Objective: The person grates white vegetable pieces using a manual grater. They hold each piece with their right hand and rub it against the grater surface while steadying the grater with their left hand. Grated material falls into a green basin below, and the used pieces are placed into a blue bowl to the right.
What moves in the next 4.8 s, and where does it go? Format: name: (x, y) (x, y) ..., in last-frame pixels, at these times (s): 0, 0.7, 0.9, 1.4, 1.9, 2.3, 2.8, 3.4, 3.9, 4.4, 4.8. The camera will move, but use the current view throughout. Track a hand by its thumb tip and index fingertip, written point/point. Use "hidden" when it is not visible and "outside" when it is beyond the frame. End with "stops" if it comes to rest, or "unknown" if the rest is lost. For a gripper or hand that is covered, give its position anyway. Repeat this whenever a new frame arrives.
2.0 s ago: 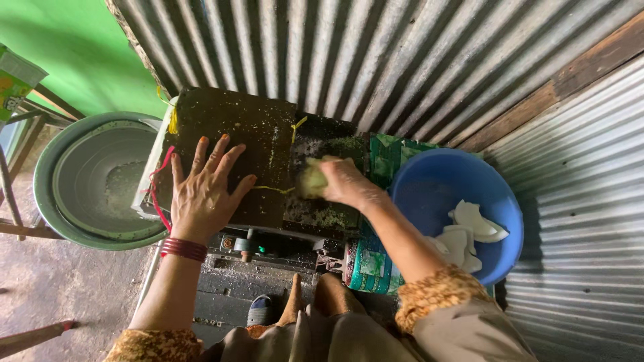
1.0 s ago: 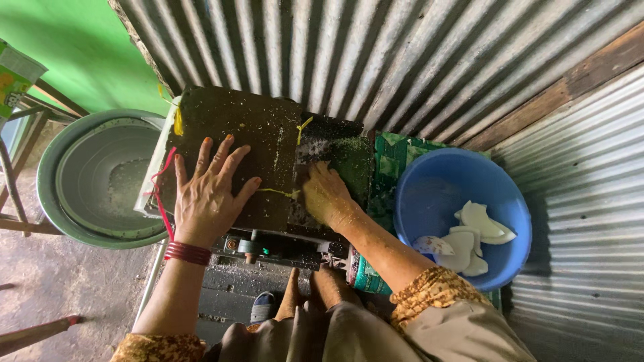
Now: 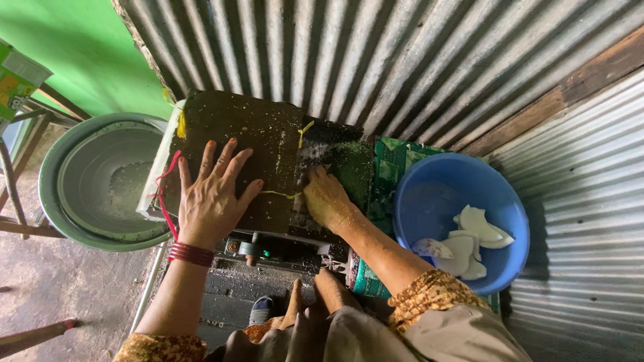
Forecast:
small speckled white vegetable piece: (433, 248) (433, 248) (433, 248) (433, 248) (433, 248) (433, 248) (433, 248) (430, 235) (337, 168) hidden hidden
right hand: (314, 197)/(309, 187) (318, 196)/(315, 189) (317, 196)/(312, 189) (319, 195)/(317, 195) (320, 191)/(318, 189) (319, 189)/(315, 189) (309, 189)/(305, 185) (436, 241)/(435, 237) (352, 168)/(349, 162) (316, 193)/(315, 175) (318, 192)/(310, 176)

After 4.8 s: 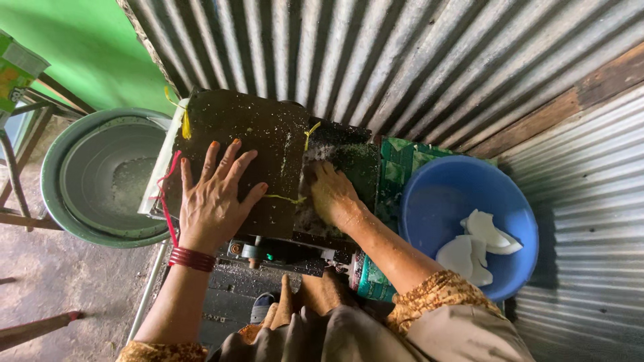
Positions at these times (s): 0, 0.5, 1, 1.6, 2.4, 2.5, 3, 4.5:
broad white vegetable piece: (457, 257) (457, 257) (457, 257) (457, 257) (457, 257) (457, 257) (457, 257) (318, 196)
right hand: (321, 194)/(312, 177) (331, 195)/(327, 189) (319, 198)/(318, 192) (324, 199)/(322, 199) (320, 201)/(319, 204) (318, 201)/(317, 203) (318, 196)/(313, 195) (331, 182)/(316, 168)

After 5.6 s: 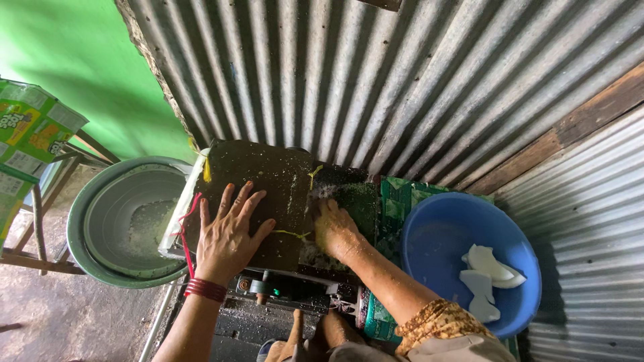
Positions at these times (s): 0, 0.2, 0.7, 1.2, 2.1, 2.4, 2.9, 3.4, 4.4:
right hand: (321, 231)/(320, 218) (319, 235)/(320, 221) (332, 238)/(332, 225) (325, 232)/(325, 223) (330, 230)/(330, 233) (327, 233)/(325, 231) (320, 234)/(316, 233) (327, 236)/(327, 238) (313, 235)/(313, 234)

